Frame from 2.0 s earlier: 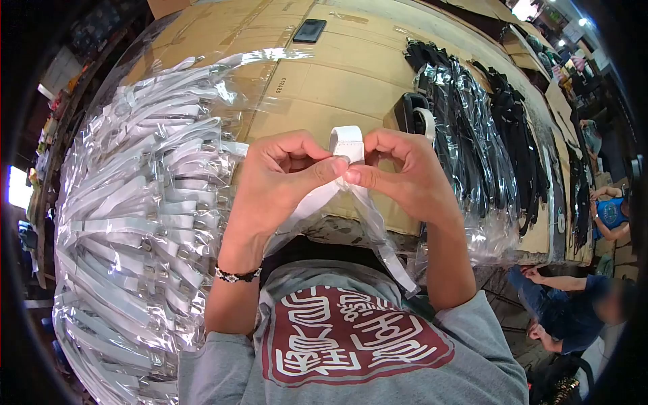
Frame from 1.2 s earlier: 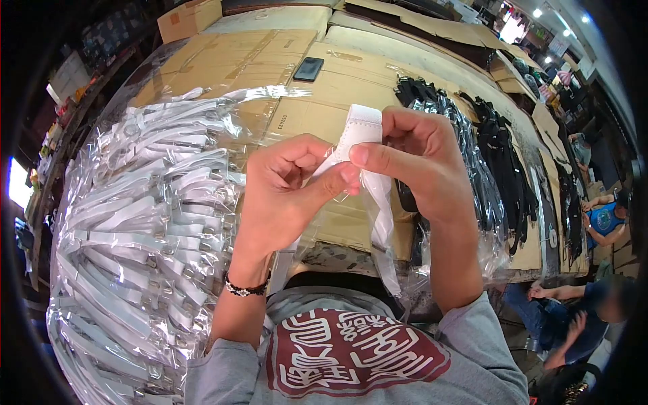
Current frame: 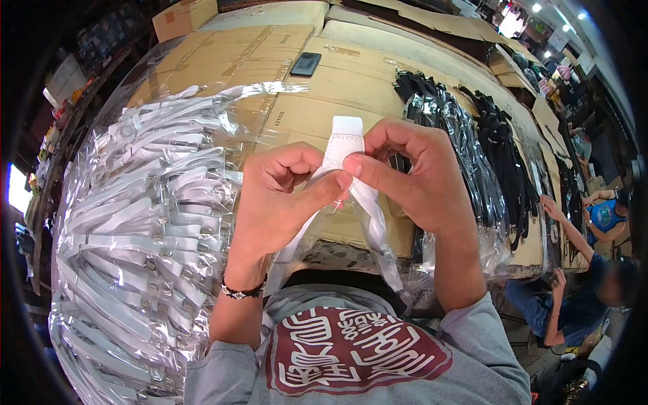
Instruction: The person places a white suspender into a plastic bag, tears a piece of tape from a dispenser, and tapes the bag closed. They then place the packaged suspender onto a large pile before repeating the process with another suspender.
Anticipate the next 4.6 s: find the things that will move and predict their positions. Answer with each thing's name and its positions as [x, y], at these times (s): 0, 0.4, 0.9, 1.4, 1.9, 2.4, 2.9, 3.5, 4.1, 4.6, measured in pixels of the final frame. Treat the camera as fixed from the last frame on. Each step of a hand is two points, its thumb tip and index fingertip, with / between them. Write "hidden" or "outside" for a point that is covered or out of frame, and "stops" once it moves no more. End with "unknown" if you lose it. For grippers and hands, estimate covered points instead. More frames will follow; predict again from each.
white suspender in clear plastic wrap: [343, 159] [341, 160] [345, 156] [343, 158] [308, 166] [313, 173] [321, 179] [326, 179] [329, 178] [345, 181]
piece of clear tape: hidden hidden hidden hidden hidden hidden [427, 178] [423, 194] stops
left hand: [346, 178]/[341, 176] [343, 180]/[338, 183] [336, 183]/[341, 172] [340, 184]/[343, 179] [304, 181]/[308, 175] [312, 187]/[315, 185] [320, 194]/[324, 193] [326, 193]/[327, 192] [329, 193]/[330, 190] [342, 195]/[343, 193]
right hand: [354, 164]/[366, 164] [345, 168]/[356, 170] [347, 156]/[356, 165] [345, 158]/[348, 163] [452, 150]/[445, 148] [425, 184]/[429, 185] [430, 183]/[427, 188] [428, 199]/[425, 201] [421, 200]/[421, 202] [417, 207]/[419, 211]

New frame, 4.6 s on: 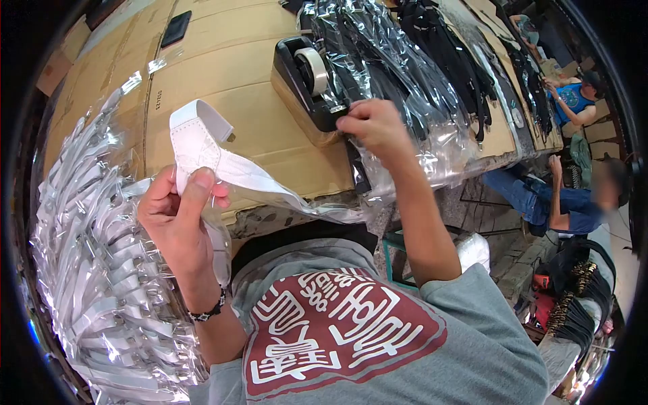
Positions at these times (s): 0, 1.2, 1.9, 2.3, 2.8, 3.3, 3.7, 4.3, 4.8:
piece of clear tape: [339, 111] [201, 174] [201, 174] [201, 173] [202, 170] [206, 166] [210, 159] hidden hidden
left hand: [201, 173]/[205, 167] [220, 176]/[229, 181] [227, 177]/[233, 174] [225, 175]/[231, 174] [223, 174]/[232, 173] [226, 175]/[233, 172] [226, 176]/[232, 170] [210, 184]/[215, 177] [214, 183]/[218, 177]
right hand: [338, 128]/[344, 131] [215, 168]/[210, 156] [217, 167]/[214, 156] [212, 163]/[209, 152] [217, 155]/[211, 145] [220, 154]/[218, 139] [213, 132]/[228, 106] [206, 165]/[237, 154] [204, 160]/[234, 159]

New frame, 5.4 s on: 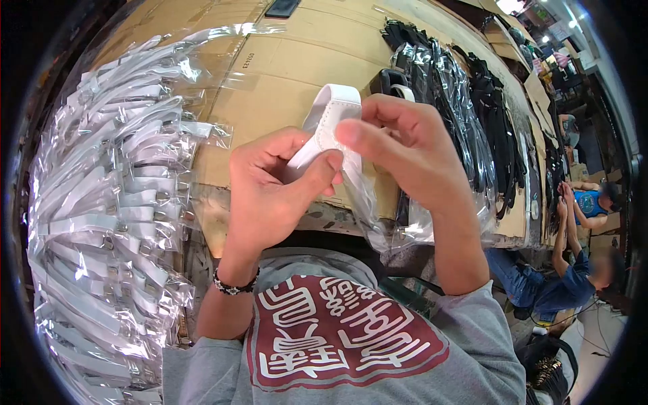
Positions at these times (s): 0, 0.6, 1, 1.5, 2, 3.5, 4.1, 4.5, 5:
white suspender in clear plastic wrap: [335, 132] [322, 128] [321, 128] [316, 132] [317, 133] [305, 144] [306, 146] [288, 130] hidden
left hand: [332, 158]/[335, 157] [324, 152]/[327, 150] [321, 155]/[324, 148] [312, 152]/[318, 148] [309, 151]/[318, 151] [312, 153]/[312, 143] [294, 148]/[304, 159] [228, 100]/[284, 111] [33, 191]/[338, 68]
right hand: [341, 129]/[346, 139] [328, 128]/[340, 116] [332, 126]/[343, 115] [337, 140]/[341, 140] [335, 143]/[337, 148] [319, 102]/[313, 114] [315, 103]/[309, 119] [297, 47]/[268, 69] unknown

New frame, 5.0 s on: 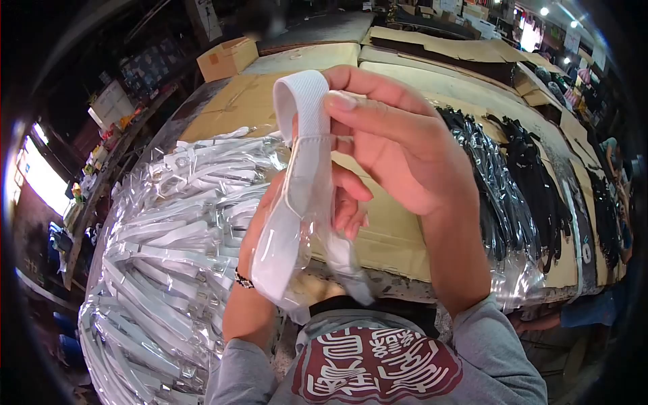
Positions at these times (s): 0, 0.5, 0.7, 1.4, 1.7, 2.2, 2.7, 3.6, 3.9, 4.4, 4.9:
white suspender in clear plastic wrap: [307, 182] [343, 198] [345, 188] [352, 162] [347, 166] [358, 178] [359, 186] [375, 185] [379, 189] [378, 194] [361, 194]
left hand: [304, 207]/[356, 192] [325, 186]/[322, 191] [320, 183]/[317, 193] [332, 168]/[337, 162] [325, 171]/[328, 166] [346, 183]/[345, 182] [351, 191]/[344, 193] [359, 194]/[356, 181] [371, 199]/[369, 187] [373, 207]/[366, 199] [357, 200]/[354, 191]
right hand: [342, 90]/[307, 97] [307, 147]/[308, 101] [317, 126]/[324, 102] [337, 75]/[343, 110] [358, 137]/[364, 162] [368, 185]/[381, 185] [365, 189]/[386, 190] [375, 186]/[384, 187] [379, 190]/[385, 187] [379, 194]/[375, 191] [390, 185]/[382, 188]

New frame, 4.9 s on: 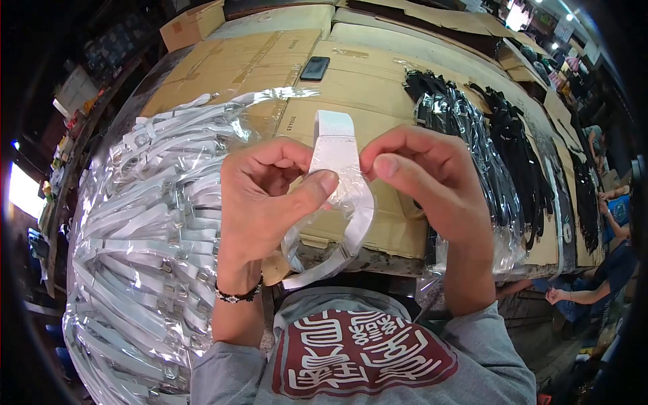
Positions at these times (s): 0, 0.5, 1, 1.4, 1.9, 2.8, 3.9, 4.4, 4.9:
white suspender in clear plastic wrap: [338, 170] [336, 172] [324, 155] [322, 152] [329, 149] [346, 159] [347, 125] [354, 155] [334, 173]
left hand: [332, 179]/[329, 166] [330, 186]/[327, 168] [318, 173]/[311, 155] [316, 173]/[311, 151] [325, 167]/[318, 154] [345, 173]/[334, 161] [324, 141]/[327, 130] [351, 177]/[351, 168] [327, 185]/[325, 179]
right hand: [379, 159]/[366, 162] [364, 165]/[363, 163] [361, 160]/[362, 156] [351, 159]/[352, 147] [355, 152]/[359, 141] [363, 158]/[368, 160] [344, 123]/[371, 136] [354, 155]/[380, 164] [440, 146]/[426, 149]

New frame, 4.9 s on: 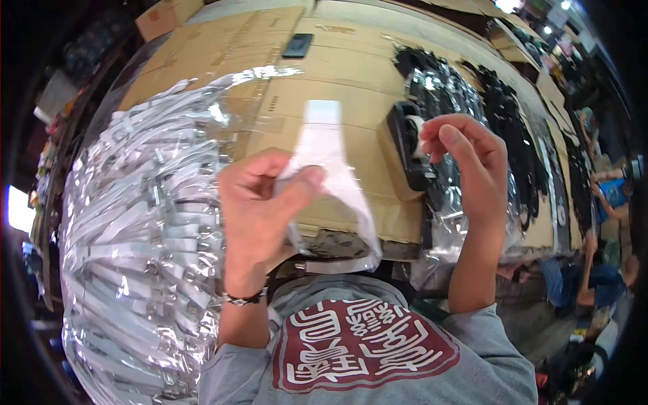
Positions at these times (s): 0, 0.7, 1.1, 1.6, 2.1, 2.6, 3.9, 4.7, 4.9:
white suspender in clear plastic wrap: [322, 159] [329, 190] [329, 184] [328, 183] [334, 183] [335, 183] [375, 188] stops
piece of clear tape: hidden hidden [431, 158] [431, 174] [431, 176] [429, 177] [377, 194] stops
left hand: [314, 174]/[311, 167] [327, 201]/[324, 194] [328, 196]/[326, 189] [327, 195]/[325, 190] [331, 195]/[329, 191] [332, 197]/[330, 191] [372, 202]/[368, 206] stops
right hand: [446, 127]/[428, 129] [430, 164]/[433, 166] [437, 155]/[435, 164] [438, 177]/[437, 183] [437, 178]/[435, 185] [431, 180]/[431, 188] [393, 197]/[394, 190] [394, 194]/[395, 184] [395, 198]/[397, 190]

